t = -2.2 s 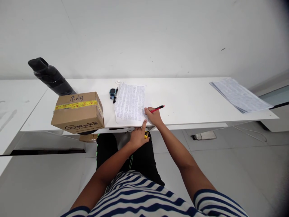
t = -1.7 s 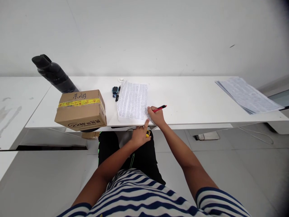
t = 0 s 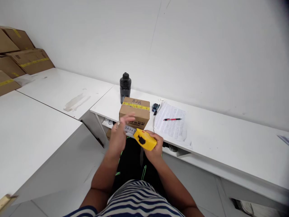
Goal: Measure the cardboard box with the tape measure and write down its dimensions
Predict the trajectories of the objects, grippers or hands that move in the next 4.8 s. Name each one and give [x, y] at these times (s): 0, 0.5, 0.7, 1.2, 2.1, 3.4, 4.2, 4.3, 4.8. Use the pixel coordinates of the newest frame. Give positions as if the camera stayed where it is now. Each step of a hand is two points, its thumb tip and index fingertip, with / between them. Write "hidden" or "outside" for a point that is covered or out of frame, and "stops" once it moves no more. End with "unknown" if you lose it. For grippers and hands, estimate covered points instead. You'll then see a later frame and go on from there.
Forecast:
yellow tape measure: [145, 139] [171, 109] [161, 107] [159, 107] [128, 117] [172, 116] [129, 93] [130, 93] [131, 96]
left hand: [122, 117]/[133, 120] [118, 95]/[120, 98] [122, 98]/[120, 96] [128, 99]/[127, 97] [150, 93]/[150, 92] [151, 115]/[146, 101] [125, 99]/[120, 95] [127, 100]/[122, 95] [126, 101]/[126, 98]
right hand: [142, 141]/[152, 135] [167, 114]/[175, 105] [159, 110]/[164, 100] [156, 111]/[161, 103] [123, 121]/[133, 109] [168, 116]/[178, 111] [127, 93]/[129, 82] [127, 94]/[132, 80] [129, 100]/[131, 85]

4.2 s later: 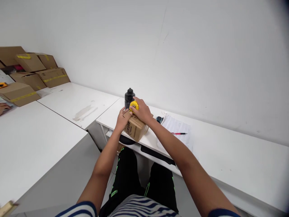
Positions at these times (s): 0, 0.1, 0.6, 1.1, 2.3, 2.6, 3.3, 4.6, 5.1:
small cardboard box with yellow tape: [136, 126] [136, 126] [137, 127] [138, 123] [137, 123] [137, 121] [136, 117] stops
yellow tape measure: [134, 107] [134, 107] [135, 109] [159, 118] [154, 116] [161, 119] [178, 160] [187, 171] [186, 171]
red pen: [179, 134] [179, 134] [179, 134] [179, 134] [179, 134] [179, 134] [183, 131] [211, 151] [212, 151]
left hand: [130, 112]/[125, 108] [131, 113]/[127, 108] [131, 114]/[131, 111] [131, 113]/[131, 109] [131, 113]/[131, 109] [130, 113]/[127, 108] [184, 167]/[178, 156] [188, 177]/[186, 168] [188, 176]/[186, 168]
right hand: [132, 107]/[134, 97] [131, 108]/[136, 96] [133, 113]/[136, 100] [155, 122]/[159, 109] [150, 119]/[154, 108] [157, 122]/[164, 113] [187, 132]/[185, 129] [193, 144]/[195, 153] [194, 145]/[196, 153]

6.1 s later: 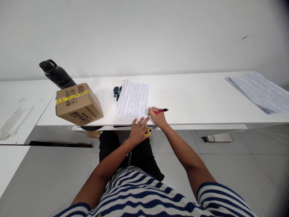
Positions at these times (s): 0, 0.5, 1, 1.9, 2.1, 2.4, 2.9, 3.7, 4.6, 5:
small cardboard box with yellow tape: [79, 105] [79, 105] [79, 105] [79, 105] [79, 105] [79, 105] [79, 105] [79, 105] [88, 124] [92, 123]
yellow tape measure: [148, 133] [147, 132] [132, 134] [100, 90] [91, 89] [90, 91] [83, 116] [84, 114] [63, 112] [61, 115]
red pen: [159, 112] [160, 109] [133, 111] stops
left hand: [150, 134]/[146, 129] [150, 135]/[147, 130] [139, 143]/[129, 129] [48, 106]/[51, 113] [59, 102]/[61, 108] [53, 105]/[54, 113] [72, 75]/[73, 82] [66, 81]/[74, 86] [59, 131]/[57, 119] [67, 123]/[64, 115]
right hand: [148, 109]/[150, 115] [150, 107]/[150, 114] [141, 118]/[135, 111] [96, 91]/[100, 83] [87, 93]/[91, 87] [87, 97]/[95, 87] [61, 126]/[70, 110] [71, 120]/[80, 100] [61, 117]/[52, 105] [61, 120]/[48, 112]

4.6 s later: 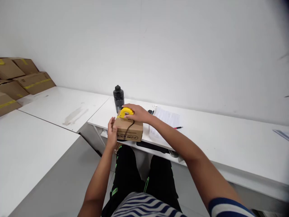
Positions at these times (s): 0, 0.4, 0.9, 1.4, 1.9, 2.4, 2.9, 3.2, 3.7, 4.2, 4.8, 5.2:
small cardboard box with yellow tape: [129, 128] [130, 128] [130, 124] [132, 127] [132, 118] stops
yellow tape measure: [126, 113] [119, 115] [150, 116] [129, 113] [139, 133] [183, 157] [178, 155] stops
red pen: [177, 128] [177, 128] [177, 128] [177, 128] [177, 128] [173, 124] [195, 135] [193, 135] [193, 135] [194, 135] stops
left hand: [117, 124]/[113, 117] [121, 121]/[118, 115] [120, 120]/[118, 115] [122, 118]/[119, 114] [139, 144]/[132, 131] [180, 159]/[180, 151] [177, 157]/[177, 150] stops
right hand: [125, 115]/[122, 106] [120, 118]/[114, 110] [150, 120]/[144, 113] [129, 117]/[126, 105] [141, 140]/[140, 122] [181, 124]/[179, 123] [183, 128]/[182, 135] [180, 130]/[186, 139] stops

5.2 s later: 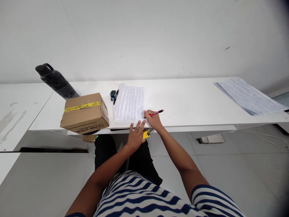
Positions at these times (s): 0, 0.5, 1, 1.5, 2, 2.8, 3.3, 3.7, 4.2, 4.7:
yellow tape measure: [146, 134] [146, 134] [146, 134] [147, 134] [146, 135] [93, 140] [91, 129] [107, 102] [102, 104] [85, 124]
left hand: [144, 137]/[143, 130] [144, 138]/[144, 130] [144, 137]/[144, 130] [144, 137]/[145, 130] [145, 138]/[144, 132] [78, 152]/[87, 127] [38, 152]/[49, 152] [60, 114]/[60, 115] [60, 111]/[58, 118] [87, 97]/[82, 101]
right hand: [144, 111]/[148, 118] [144, 111]/[148, 118] [144, 111]/[149, 118] [144, 111]/[150, 118] [147, 108]/[148, 114] [98, 153]/[99, 127] [101, 132]/[89, 117] [110, 106]/[104, 91] [106, 112]/[100, 96] [69, 136]/[73, 119]

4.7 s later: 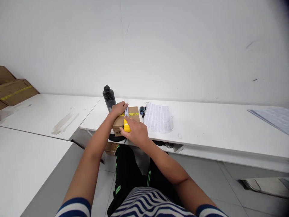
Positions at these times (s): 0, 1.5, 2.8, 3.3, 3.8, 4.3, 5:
small cardboard box with yellow tape: [125, 121] [125, 121] [122, 127] [121, 123] [123, 126] [124, 116] [124, 116]
yellow tape measure: [127, 125] [157, 141] [110, 114] [137, 113] [108, 111] [145, 143] [165, 144]
left hand: [130, 106]/[125, 108] [163, 146]/[154, 136] [110, 119]/[108, 114] [110, 119]/[108, 114] [110, 117]/[99, 114] [150, 149]/[145, 140] [170, 150]/[164, 142]
right hand: [120, 129]/[123, 118] [172, 131]/[168, 118] [108, 116]/[104, 109] [138, 116]/[133, 108] [107, 114]/[103, 103] [154, 154]/[152, 136] [171, 118]/[171, 107]

